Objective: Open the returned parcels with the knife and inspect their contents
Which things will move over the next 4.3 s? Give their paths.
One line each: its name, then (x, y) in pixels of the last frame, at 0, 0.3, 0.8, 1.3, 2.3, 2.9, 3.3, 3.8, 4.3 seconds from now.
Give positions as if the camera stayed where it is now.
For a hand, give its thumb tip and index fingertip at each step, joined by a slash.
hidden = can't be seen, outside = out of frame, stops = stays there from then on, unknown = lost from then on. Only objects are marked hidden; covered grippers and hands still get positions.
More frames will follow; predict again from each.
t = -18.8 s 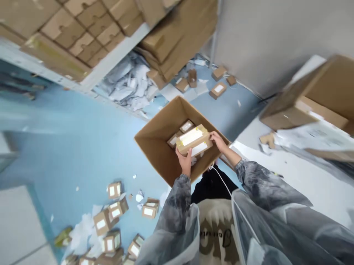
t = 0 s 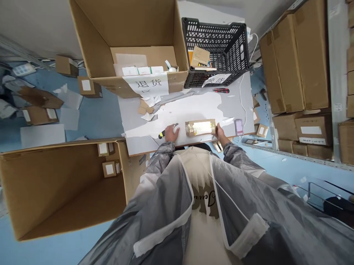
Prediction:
black and yellow utility knife: (166, 132) (168, 130) (197, 123) (194, 125) (181, 129) (179, 133) (179, 130) (178, 135) (179, 134)
left hand: (180, 129)/(176, 125) (169, 132)/(165, 130) (196, 126)/(198, 122) (196, 129)/(196, 126) (180, 132)/(182, 130) (177, 136)/(177, 131) (177, 133)/(177, 129) (178, 138)/(176, 133) (178, 136)/(177, 133)
right hand: (216, 120)/(211, 126) (207, 129)/(208, 127) (203, 127)/(203, 128) (199, 127)/(201, 127) (197, 126)/(196, 119) (199, 123)/(199, 118) (198, 123)/(198, 119) (199, 116)/(202, 119) (188, 134)/(191, 128)

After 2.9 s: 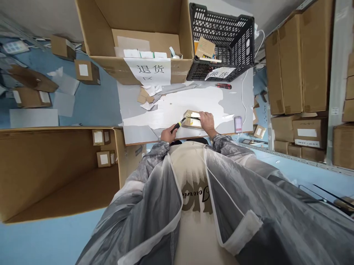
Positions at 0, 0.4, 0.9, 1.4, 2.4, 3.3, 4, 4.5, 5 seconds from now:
small cardboard parcel with white labels: (194, 119) (193, 120) (195, 122) (198, 122) hidden (195, 107) (195, 113) (195, 112) (193, 114)
black and yellow utility knife: (178, 126) (177, 123) (177, 128) (178, 127) (174, 123) (179, 110) (180, 120) (177, 121) (165, 122)
left hand: (175, 129)/(175, 124) (175, 126)/(176, 122) (176, 131)/(175, 126) (176, 129)/(175, 126) (172, 126)/(169, 123) (175, 112)/(176, 111) (179, 121)/(178, 119) (172, 121)/(174, 125) (162, 125)/(161, 124)
right hand: (198, 117)/(198, 113) (197, 118)/(197, 114) (199, 110)/(201, 114) (186, 128)/(189, 123) unknown

